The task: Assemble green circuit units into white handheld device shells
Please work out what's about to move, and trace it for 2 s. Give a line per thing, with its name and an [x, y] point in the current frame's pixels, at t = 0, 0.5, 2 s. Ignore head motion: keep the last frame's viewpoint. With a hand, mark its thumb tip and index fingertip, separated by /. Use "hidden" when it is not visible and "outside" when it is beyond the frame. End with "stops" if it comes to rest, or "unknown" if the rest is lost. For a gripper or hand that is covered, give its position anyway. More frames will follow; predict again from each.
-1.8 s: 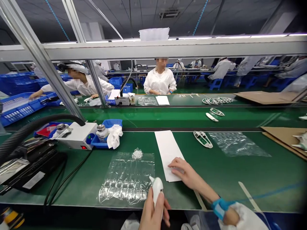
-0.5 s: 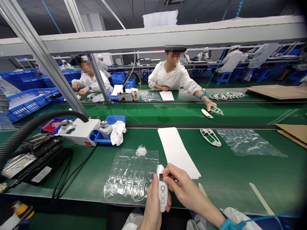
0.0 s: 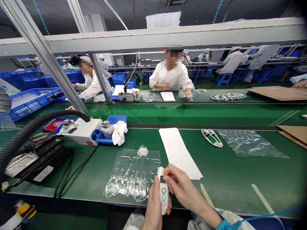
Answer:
assembled white handheld device: [163, 190] [163, 192] [136, 110]
left hand: [156, 175]/[168, 188] [158, 177]/[169, 188] [127, 175]/[130, 166]
right hand: [165, 175]/[166, 182] [165, 176]/[166, 183] [148, 152]/[135, 144]

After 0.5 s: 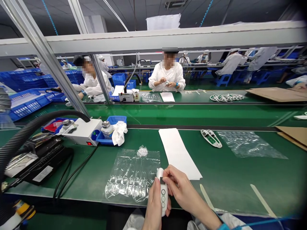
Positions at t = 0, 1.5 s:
assembled white handheld device: [163, 192] [136, 110]
left hand: [158, 177]/[168, 188] [127, 175]/[130, 167]
right hand: [164, 176]/[165, 183] [147, 152]/[135, 144]

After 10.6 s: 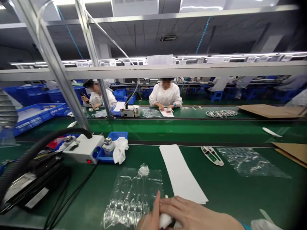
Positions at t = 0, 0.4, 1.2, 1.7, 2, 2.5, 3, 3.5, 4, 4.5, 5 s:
white shell with green circuit unit: hidden [135, 216] [135, 229] outside outside outside outside outside outside outside outside
white front cover with buttons: hidden [144, 203] [142, 219] outside outside outside outside outside outside outside outside
small clear screen lens: hidden hidden hidden hidden [139, 207] [132, 217] [130, 225] [115, 229] hidden hidden hidden
left hand: [161, 219]/[158, 195] [146, 215]/[147, 210] [145, 227]/[144, 229] outside outside/[122, 229] outside outside outside outside outside outside
right hand: [181, 226]/[174, 219] [152, 216]/[145, 194] [142, 222]/outside [145, 175]/[147, 181] [141, 202]/[140, 208] [135, 213]/[136, 223] [134, 217]/[135, 226] outside outside outside outside

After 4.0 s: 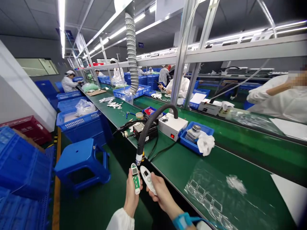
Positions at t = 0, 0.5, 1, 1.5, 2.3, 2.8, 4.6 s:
white shell with green circuit unit: [136, 178] [133, 181] [138, 177] [154, 201] [164, 194] [127, 181] [164, 202]
white front cover with buttons: [148, 180] [139, 177] [153, 188] [179, 213] [181, 222] [135, 177] [181, 209]
left hand: [131, 167]/[138, 173] [129, 170]/[136, 177] [135, 167]/[141, 172] [157, 190]/[159, 196] [175, 201]/[167, 194] [125, 171]/[133, 175] [169, 195]/[169, 192]
right hand: [149, 170]/[147, 183] [142, 168]/[139, 179] [156, 177]/[149, 190] [183, 206]/[171, 212] [184, 213]/[174, 229] [139, 169]/[134, 178] [185, 211]/[175, 202]

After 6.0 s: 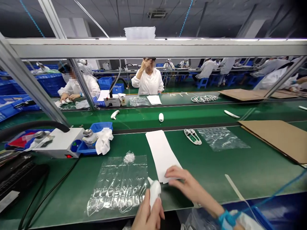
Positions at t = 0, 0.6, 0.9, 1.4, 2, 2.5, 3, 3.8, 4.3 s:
white shell with green circuit unit: [154, 194] [156, 176] [156, 179] [150, 194] [151, 196] [148, 196] [149, 195] [106, 117] [106, 117]
white front cover with buttons: hidden hidden [163, 180] [144, 198] [143, 202] [140, 203] [139, 200] hidden hidden
white shell with green circuit unit: [190, 137] [190, 137] [190, 137] [190, 137] [190, 137] [190, 137] [190, 137] [190, 137] [177, 139]
left hand: [157, 192]/[159, 188] [166, 172]/[165, 175] [162, 169]/[167, 174] [135, 183]/[150, 194] [135, 186]/[149, 198] [135, 189]/[147, 199] [133, 187]/[145, 196] unknown
right hand: [168, 181]/[165, 181] [177, 170]/[178, 174] [178, 165]/[182, 171] [147, 180]/[147, 188] [144, 181]/[145, 189] [137, 186]/[136, 181] [131, 184]/[137, 186] [165, 134]/[164, 134] [177, 140]/[181, 145]

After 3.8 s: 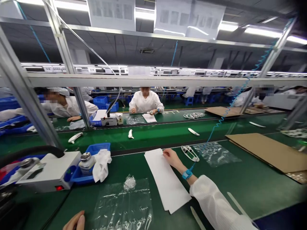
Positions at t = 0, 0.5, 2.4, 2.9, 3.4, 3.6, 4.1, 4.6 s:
white shell with green circuit unit: [188, 153] [177, 158] hidden hidden outside outside outside outside
white front cover with buttons: [193, 132] [193, 132] [176, 133] [146, 182] outside outside outside outside
right hand: [164, 153]/[163, 153] [178, 158]/[181, 164] [179, 135]/[182, 135] [148, 164]/[144, 168] [118, 223]/outside [118, 226]/outside outside outside

